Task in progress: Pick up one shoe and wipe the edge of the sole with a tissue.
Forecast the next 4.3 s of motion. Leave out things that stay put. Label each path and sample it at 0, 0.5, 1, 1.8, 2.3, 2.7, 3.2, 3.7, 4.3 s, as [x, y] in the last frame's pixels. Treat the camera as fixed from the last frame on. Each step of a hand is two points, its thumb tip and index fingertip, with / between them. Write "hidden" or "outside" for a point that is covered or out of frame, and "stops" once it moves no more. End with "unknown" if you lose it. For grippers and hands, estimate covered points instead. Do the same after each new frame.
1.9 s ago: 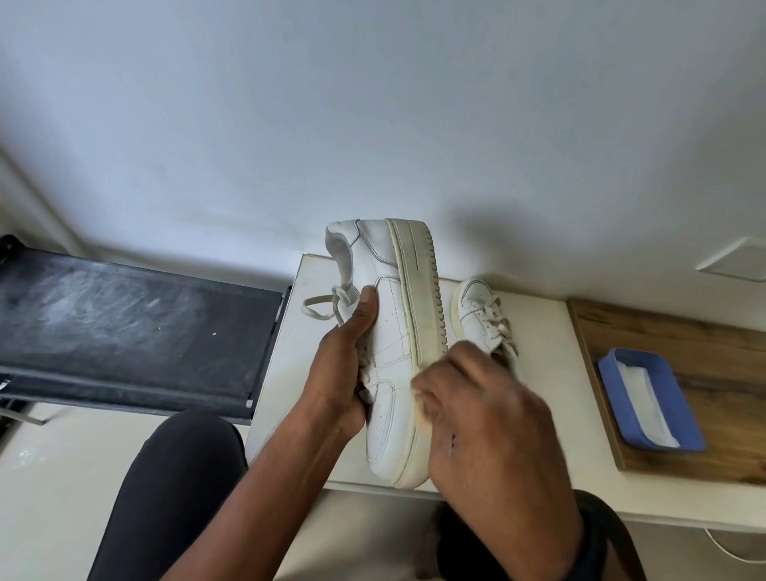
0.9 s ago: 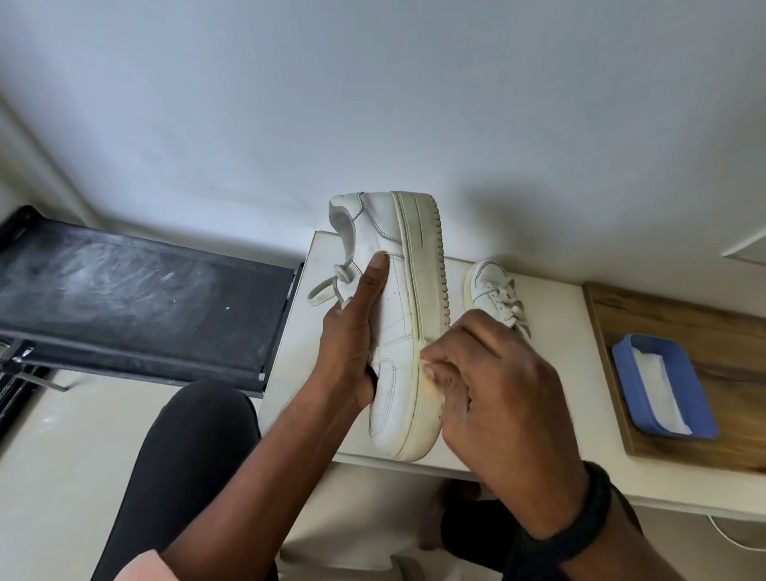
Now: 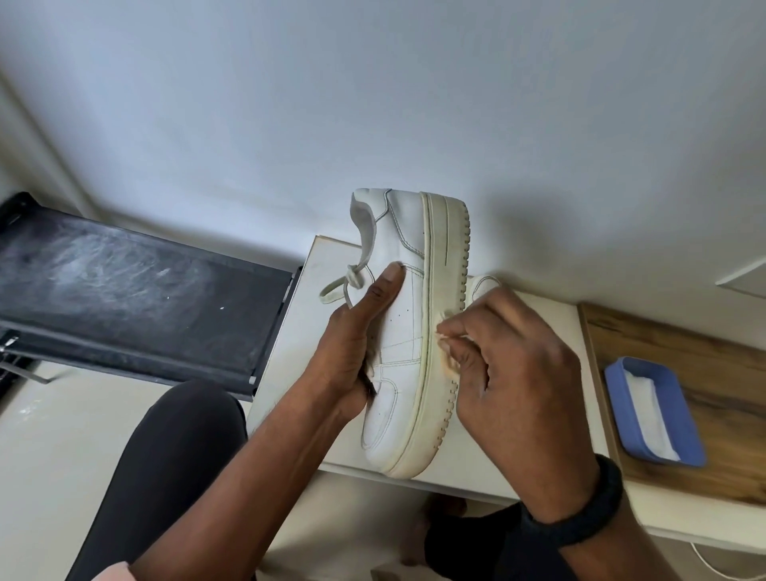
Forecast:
white sneaker: [413, 326] [418, 339] [406, 346] [419, 338] [418, 342] [422, 339] [425, 333] [425, 335] [427, 326]
crumpled stained tissue: [448, 353] [451, 324] [418, 382] [457, 339] [456, 340] [478, 306] [476, 301] [461, 320] [483, 281]
left hand: [399, 276]/[421, 290] [408, 281]/[422, 301] [389, 276]/[404, 304] [392, 285]/[414, 305] [418, 280]/[426, 291] [428, 281]/[424, 286] [428, 283]/[419, 277] [427, 285]/[421, 278] [428, 292]/[420, 278]
right hand: [457, 338]/[449, 338] [460, 318]/[457, 319] [431, 376]/[420, 373] [468, 331]/[458, 329] [464, 339]/[455, 329] [488, 293]/[483, 283] [491, 288]/[484, 287] [478, 303]/[467, 308] [502, 264]/[493, 268]

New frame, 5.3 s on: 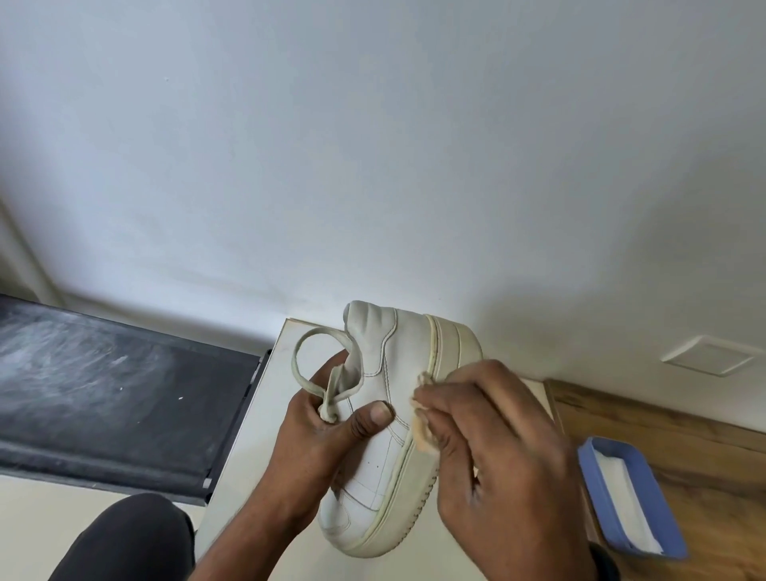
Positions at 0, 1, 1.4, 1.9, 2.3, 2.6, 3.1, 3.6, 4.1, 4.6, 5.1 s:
white sneaker: [393, 419] [386, 410] [392, 411] [403, 415] [417, 426] [412, 425] [421, 429] [429, 437] [445, 448] [444, 447] [444, 418]
crumpled stained tissue: [423, 419] [433, 403] [450, 405] [487, 387] [500, 383] [486, 422] [513, 416] [503, 403] [503, 401] [548, 494] [538, 529]
left hand: [400, 414]/[387, 377] [396, 412]/[377, 359] [405, 430]/[386, 370] [408, 441]/[390, 379] [404, 458]/[404, 389] [400, 457]/[405, 391] [398, 458]/[411, 398] [401, 458]/[412, 389] [413, 474]/[430, 408] [401, 464]/[423, 401] [399, 442]/[419, 358]
right hand: [442, 390]/[427, 394] [457, 380]/[442, 382] [467, 377]/[449, 371] [493, 364]/[477, 358] [501, 369]/[487, 367] [486, 400]/[471, 396] [507, 396]/[491, 394] [486, 383]/[478, 388] [480, 383]/[475, 388] [536, 394]/[486, 492] [513, 446]/[466, 502]

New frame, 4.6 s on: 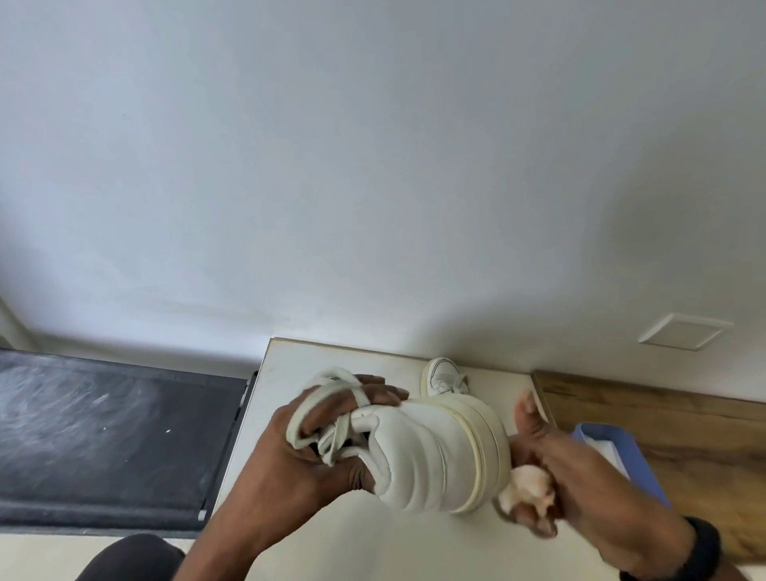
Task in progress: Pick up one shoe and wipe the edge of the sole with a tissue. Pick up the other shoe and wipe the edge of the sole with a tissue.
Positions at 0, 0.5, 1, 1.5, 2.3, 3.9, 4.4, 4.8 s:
white sneaker: [429, 453] [425, 423] [387, 403] [357, 400] [297, 380] [319, 383] stops
white sneaker: [445, 381] [445, 381] [445, 381] [445, 381] [445, 381] [445, 381] [452, 412] [457, 433]
crumpled stained tissue: [527, 489] [521, 523] [485, 466] [388, 487] [395, 508] hidden hidden hidden
left hand: [386, 476]/[401, 411] [382, 454]/[394, 369] [386, 436]/[386, 396] [367, 422]/[360, 389] [319, 423]/[289, 382] unknown
right hand: [505, 393]/[471, 493] [490, 445]/[453, 504] [471, 421]/[441, 433] [401, 482]/[394, 475] [387, 490]/[392, 496] unknown

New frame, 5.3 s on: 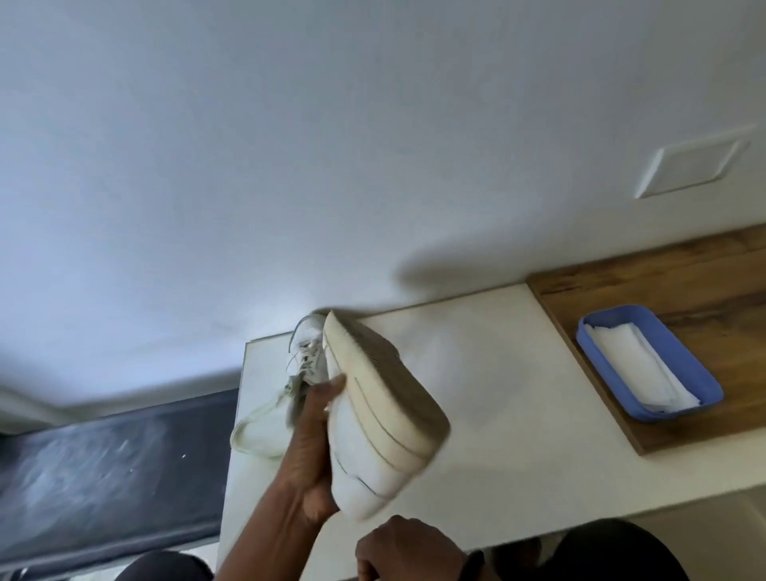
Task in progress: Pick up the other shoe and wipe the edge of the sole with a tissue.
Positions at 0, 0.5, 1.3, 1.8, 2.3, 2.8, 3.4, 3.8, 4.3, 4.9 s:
white sneaker: [377, 413] [325, 420] [314, 408] [294, 402] [293, 405] [294, 403] [299, 400] [301, 403] [309, 408] [325, 413]
crumpled stained tissue: hidden outside [337, 450] [309, 459] [319, 449] [323, 452] [352, 448] [341, 452] [333, 456] [353, 433]
left hand: [363, 383]/[395, 383] [331, 423]/[333, 394] [305, 383]/[325, 382] [280, 368]/[305, 371] [280, 375]/[299, 371] [288, 383]/[301, 378] [302, 391]/[308, 379] [304, 393]/[310, 380] [312, 401]/[322, 386] [328, 414]/[333, 386]
right hand: [370, 564]/[371, 564] [370, 579]/[363, 563] [337, 467]/[339, 432] [319, 461]/[315, 461] [330, 446]/[329, 449] [336, 445]/[327, 428] [367, 437]/[350, 428] [359, 444]/[336, 437] [352, 440]/[328, 439] [372, 428]/[352, 419]

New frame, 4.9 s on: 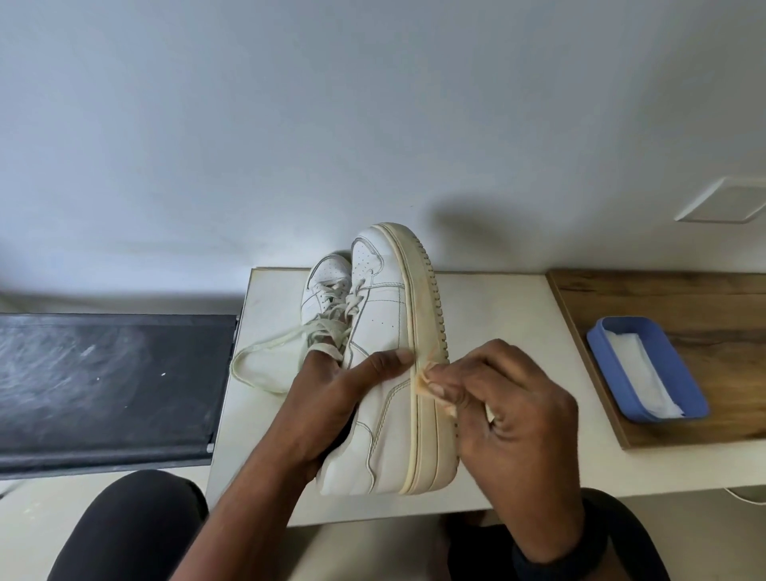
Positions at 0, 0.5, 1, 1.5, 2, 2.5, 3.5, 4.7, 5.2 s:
white sneaker: [395, 359] [396, 359] [401, 357] [388, 367] [391, 379] [385, 384] [394, 408] [398, 400] [397, 399]
crumpled stained tissue: [431, 386] [422, 386] [437, 379] [421, 394] [427, 382] [410, 420] [437, 365] [447, 339] [437, 367]
left hand: [406, 361]/[401, 334] [407, 365]/[398, 330] [406, 366]/[397, 322] [404, 357]/[401, 333] [398, 354]/[396, 335] [396, 353]/[399, 337] [424, 388]/[419, 326] [422, 416]/[425, 338] [434, 399]/[405, 315]
right hand: [448, 384]/[437, 371] [439, 385]/[426, 373] [455, 374]/[441, 364] [435, 403]/[424, 388] [442, 389]/[429, 374] [427, 423]/[410, 410] [448, 357]/[436, 359] [473, 345]/[449, 336] [461, 357]/[434, 347]

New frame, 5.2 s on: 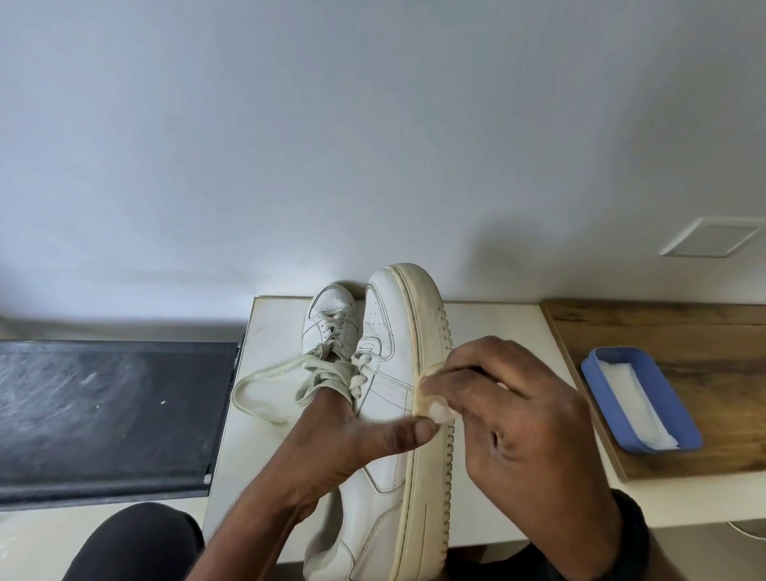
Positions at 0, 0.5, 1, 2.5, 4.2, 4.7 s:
white sneaker: [397, 431] [399, 432] [402, 433] [425, 420] hidden hidden
crumpled stained tissue: [436, 401] [424, 399] [425, 393] [458, 340] hidden hidden
left hand: [433, 432]/[405, 349] [433, 436]/[425, 367] [437, 442]/[421, 360] [468, 456]/[420, 358] unknown
right hand: [459, 391]/[433, 382] [455, 406]/[422, 390] [458, 404]/[424, 390] [478, 337]/[454, 335] unknown

